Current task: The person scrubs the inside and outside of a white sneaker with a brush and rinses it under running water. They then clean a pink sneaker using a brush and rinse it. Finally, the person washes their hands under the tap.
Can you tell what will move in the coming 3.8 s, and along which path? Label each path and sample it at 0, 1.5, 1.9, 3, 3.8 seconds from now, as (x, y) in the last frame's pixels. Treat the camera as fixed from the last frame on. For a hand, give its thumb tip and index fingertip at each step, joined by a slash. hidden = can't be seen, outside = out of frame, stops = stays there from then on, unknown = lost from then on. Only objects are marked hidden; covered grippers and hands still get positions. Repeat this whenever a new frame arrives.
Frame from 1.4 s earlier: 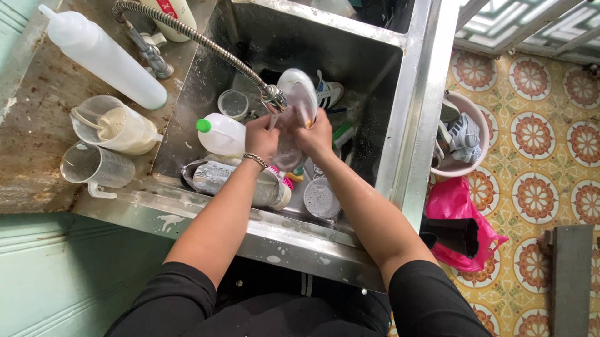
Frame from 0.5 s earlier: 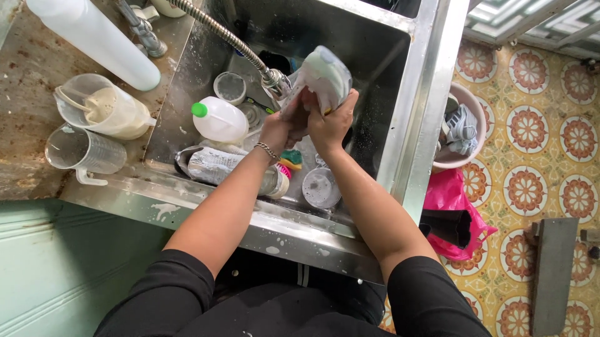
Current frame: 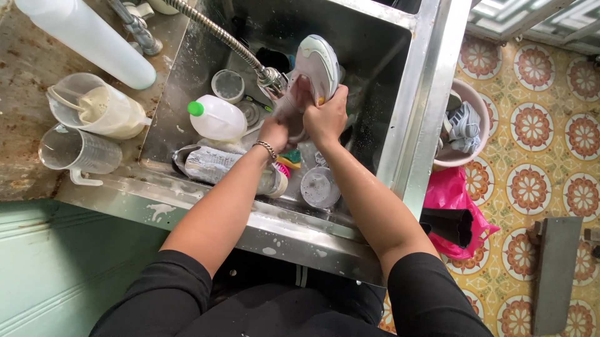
pink and white sneaker: (309, 82) (316, 125) (317, 130) (318, 118) (288, 104)
left hand: (291, 128)/(295, 134) (290, 123)/(292, 109) (283, 116)/(283, 110) (292, 101)/(295, 106) (253, 69)/(261, 80)
right hand: (306, 92)/(330, 91) (346, 125)/(330, 134) (344, 128)/(329, 138) (326, 159)/(358, 111) (288, 145)/(330, 94)

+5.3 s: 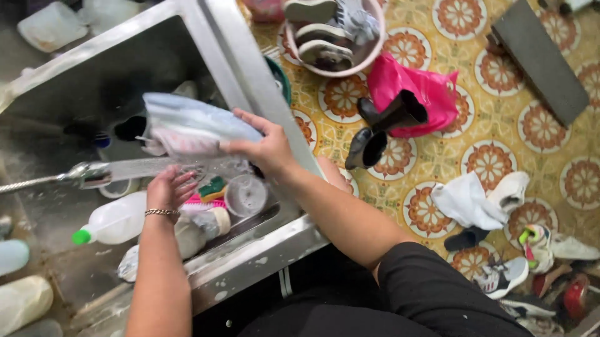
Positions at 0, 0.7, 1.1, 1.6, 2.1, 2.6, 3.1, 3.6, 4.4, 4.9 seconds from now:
pink and white sneaker: (199, 128) (330, 84) (274, 94) hidden hidden hidden hidden hidden hidden hidden
bundle of white shoelaces: hidden hidden hidden hidden (234, 157) (234, 157) (248, 160) (166, 171) (169, 159) (161, 171)
left hand: (173, 166)/(180, 167) (286, 113)/(223, 113) (285, 121)/(225, 119) (292, 106)/(236, 111) (278, 99)/(238, 106) (148, 176)/(157, 177) (117, 177)/(122, 172) (127, 175)/(131, 170) (170, 163)/(162, 158) (137, 172)/(137, 163)
right hand: (216, 149)/(231, 112) (339, 93)/(333, 103) (272, 103)/(290, 102) (293, 153)/(296, 151) (348, 123)/(349, 130) (226, 169)/(224, 170) (254, 159)/(231, 141) (170, 168)/(171, 164) (158, 132)/(152, 151) (148, 141)/(142, 166)

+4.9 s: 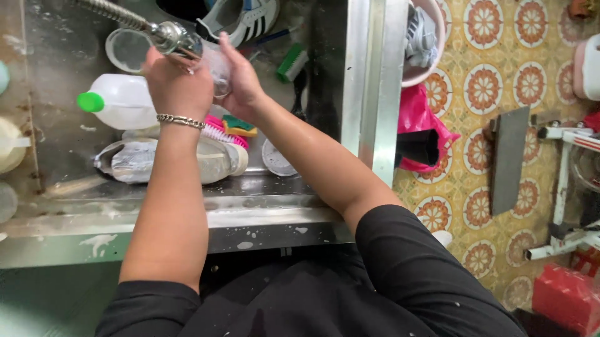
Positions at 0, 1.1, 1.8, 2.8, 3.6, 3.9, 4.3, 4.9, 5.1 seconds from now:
bundle of white shoelaces: (218, 77) hidden (272, 120) hidden hidden hidden hidden hidden hidden
left hand: (195, 62)/(197, 51) (194, 55)/(203, 47) (254, 55)/(284, 69) (230, 61)/(258, 33) (237, 82)/(258, 50) (218, 71)/(255, 41) (230, 69)/(265, 47) (226, 64)/(253, 36) (264, 85)/(290, 74)
right hand: (222, 34)/(197, 57) (274, 158)/(279, 154) (255, 120)/(256, 128) (260, 101)/(258, 45) (225, 121)/(215, 70) (228, 125)/(213, 81) (241, 130)/(227, 76) (256, 109)/(258, 54) (244, 90)/(254, 23)

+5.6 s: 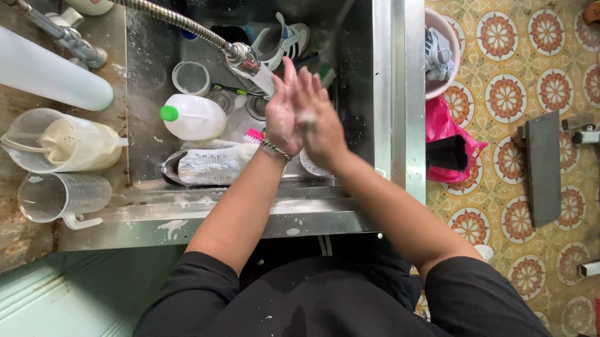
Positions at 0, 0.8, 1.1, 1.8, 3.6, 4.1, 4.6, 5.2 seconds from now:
bundle of white shoelaces: (306, 120) hidden hidden hidden hidden hidden (269, 87) (271, 84)
left hand: (272, 75)/(289, 55) (281, 79)/(298, 60) (267, 131)/(265, 90) (279, 79)/(303, 61) (278, 85)/(299, 69) (269, 80)/(284, 73) (214, 81)/(223, 59) (254, 81)/(256, 77)
right hand: (300, 113)/(295, 78) (289, 104)/(282, 63) (303, 95)/(300, 58) (290, 117)/(283, 75) (298, 101)/(286, 68) (295, 109)/(284, 86) (276, 73)/(261, 63) (268, 57)/(255, 67)

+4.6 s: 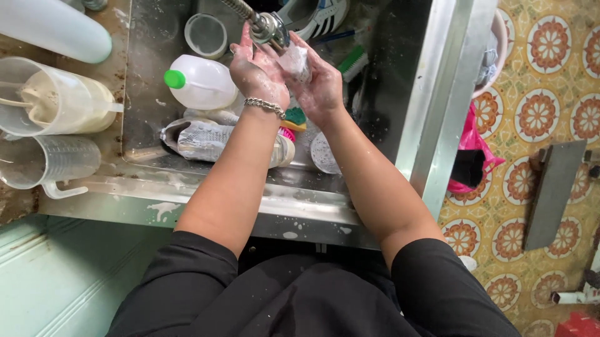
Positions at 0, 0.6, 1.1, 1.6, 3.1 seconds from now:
bundle of white shoelaces: (296, 65) (298, 62) hidden hidden (330, 71)
left hand: (234, 46)/(249, 20) (280, 54)/(283, 48) (269, 37)/(269, 33) (247, 22)/(272, 35) (312, 49)/(339, 46)
right hand: (308, 50)/(291, 34) (303, 31)/(283, 37) (284, 19)/(285, 52) (299, 30)/(283, 36) (329, 86)/(368, 37)

